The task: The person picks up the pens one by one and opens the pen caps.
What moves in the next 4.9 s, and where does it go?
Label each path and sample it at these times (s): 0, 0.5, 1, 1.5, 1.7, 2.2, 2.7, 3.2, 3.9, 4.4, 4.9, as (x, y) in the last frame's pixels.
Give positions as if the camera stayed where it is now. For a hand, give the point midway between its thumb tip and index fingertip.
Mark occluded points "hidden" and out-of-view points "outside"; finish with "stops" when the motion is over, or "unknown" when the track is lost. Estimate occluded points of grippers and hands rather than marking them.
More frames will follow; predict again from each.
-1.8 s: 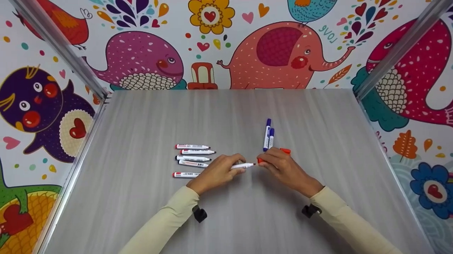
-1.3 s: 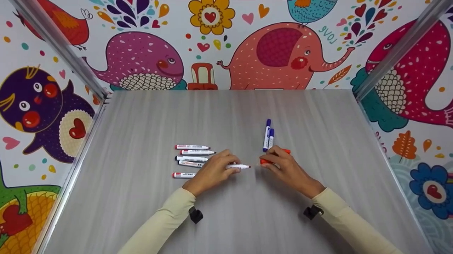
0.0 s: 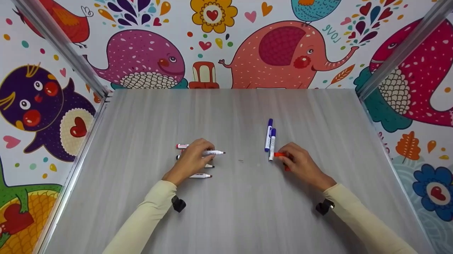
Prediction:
white marker with red tip: (207, 152) (199, 146) (193, 140) stops
red marker cap: (280, 155) (283, 149) stops
left hand: (214, 157) (207, 151) (204, 147) (202, 148) (202, 148) (201, 148) (208, 145) (228, 150) (250, 159) (261, 163) (268, 163)
right hand: (278, 161) (281, 156) (286, 150) (286, 149) (286, 149) (285, 149) (284, 148) (282, 145) (278, 141) (276, 138) (272, 137)

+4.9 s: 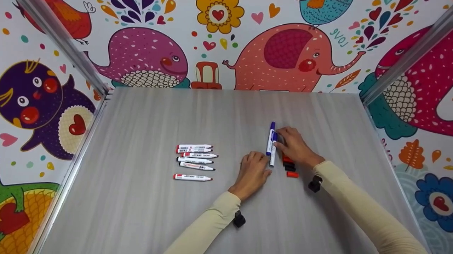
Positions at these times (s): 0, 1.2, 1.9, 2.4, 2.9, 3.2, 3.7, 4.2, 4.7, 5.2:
white marker with blue tip: (273, 151) (265, 168) (259, 173) (258, 175) (256, 176) (253, 178) (248, 174) (245, 175) stops
blue marker cap: (275, 137) (267, 148) (262, 153) (263, 156) (263, 157) (263, 159) (263, 165) (262, 170) (261, 174) (263, 176)
left hand: (270, 168) (263, 179) (261, 180) (260, 183) (259, 182) (256, 181) stops
right hand: (275, 141) (266, 153) (260, 157) (262, 158) (262, 159) (260, 160) (259, 166) (259, 173) (257, 179) (254, 185)

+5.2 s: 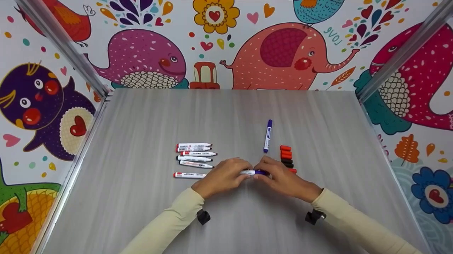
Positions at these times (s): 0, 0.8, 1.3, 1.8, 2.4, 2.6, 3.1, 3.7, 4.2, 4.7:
white marker with blue tip: (242, 173) (243, 172) (243, 173) (240, 170) (236, 170) (232, 169) (225, 165) (215, 161) (206, 153) (200, 148)
blue marker cap: (261, 172) (262, 172) (262, 172) (265, 167) (269, 166) (270, 165) (269, 164) (272, 161) (274, 158) (276, 153)
left hand: (252, 178) (255, 177) (254, 177) (252, 174) (245, 175) (241, 174) (233, 170) (223, 166) (214, 159) (207, 153)
right hand: (253, 181) (253, 179) (253, 179) (257, 175) (262, 173) (262, 173) (265, 172) (268, 167) (270, 164) (273, 159)

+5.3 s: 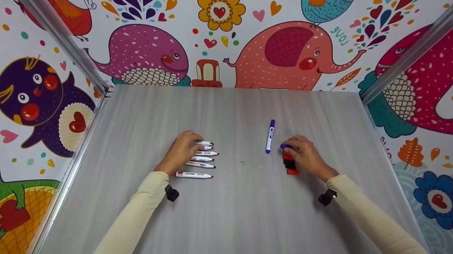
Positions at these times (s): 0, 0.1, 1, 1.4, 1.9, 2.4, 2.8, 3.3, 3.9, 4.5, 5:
left hand: (204, 148) (204, 147) (201, 144) (201, 144) (203, 143) (217, 143) (231, 146) (242, 149) (255, 149) (262, 150) (267, 152)
right hand: (283, 151) (284, 151) (288, 148) (288, 147) (287, 147) (286, 144) (284, 142) (282, 139) (276, 135) (272, 130) (270, 132)

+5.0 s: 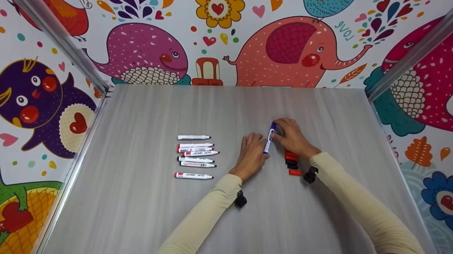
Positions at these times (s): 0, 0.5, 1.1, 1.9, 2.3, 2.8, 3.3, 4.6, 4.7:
white marker with blue label and end: (270, 140) (267, 146) (262, 157) (255, 170) (255, 172) (252, 176) (247, 170) (244, 174) (244, 174)
blue marker cap: (273, 126) (273, 129) (266, 138) (263, 151) (264, 153) (264, 157) (266, 165) (264, 174) (264, 174)
left hand: (268, 152) (265, 158) (260, 169) (256, 180) (256, 183) (255, 181) stops
right hand: (272, 132) (271, 134) (264, 142) (260, 153) (260, 156) (258, 161) (258, 169) (255, 181) (255, 182)

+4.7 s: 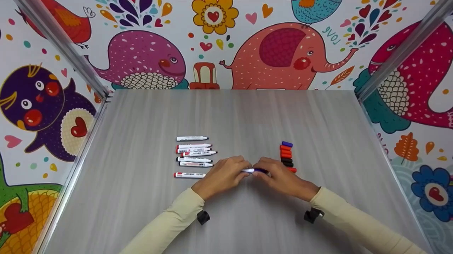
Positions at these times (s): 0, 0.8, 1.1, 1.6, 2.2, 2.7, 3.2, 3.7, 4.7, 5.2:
white marker with blue label and end: (241, 171) (240, 171) (240, 172) (241, 171) (240, 169) (240, 168) (238, 167) (220, 159) (201, 145) (193, 139)
blue marker cap: (260, 170) (259, 171) hidden hidden hidden hidden (261, 166) (270, 156) (279, 145) (285, 139)
left hand: (250, 175) (248, 177) (249, 177) (249, 176) (250, 174) (250, 173) (245, 170) (228, 162) (207, 149) (198, 143)
right hand: (252, 178) (251, 178) (252, 178) (252, 177) (252, 175) (251, 173) (255, 170) (263, 160) (276, 151) (281, 144)

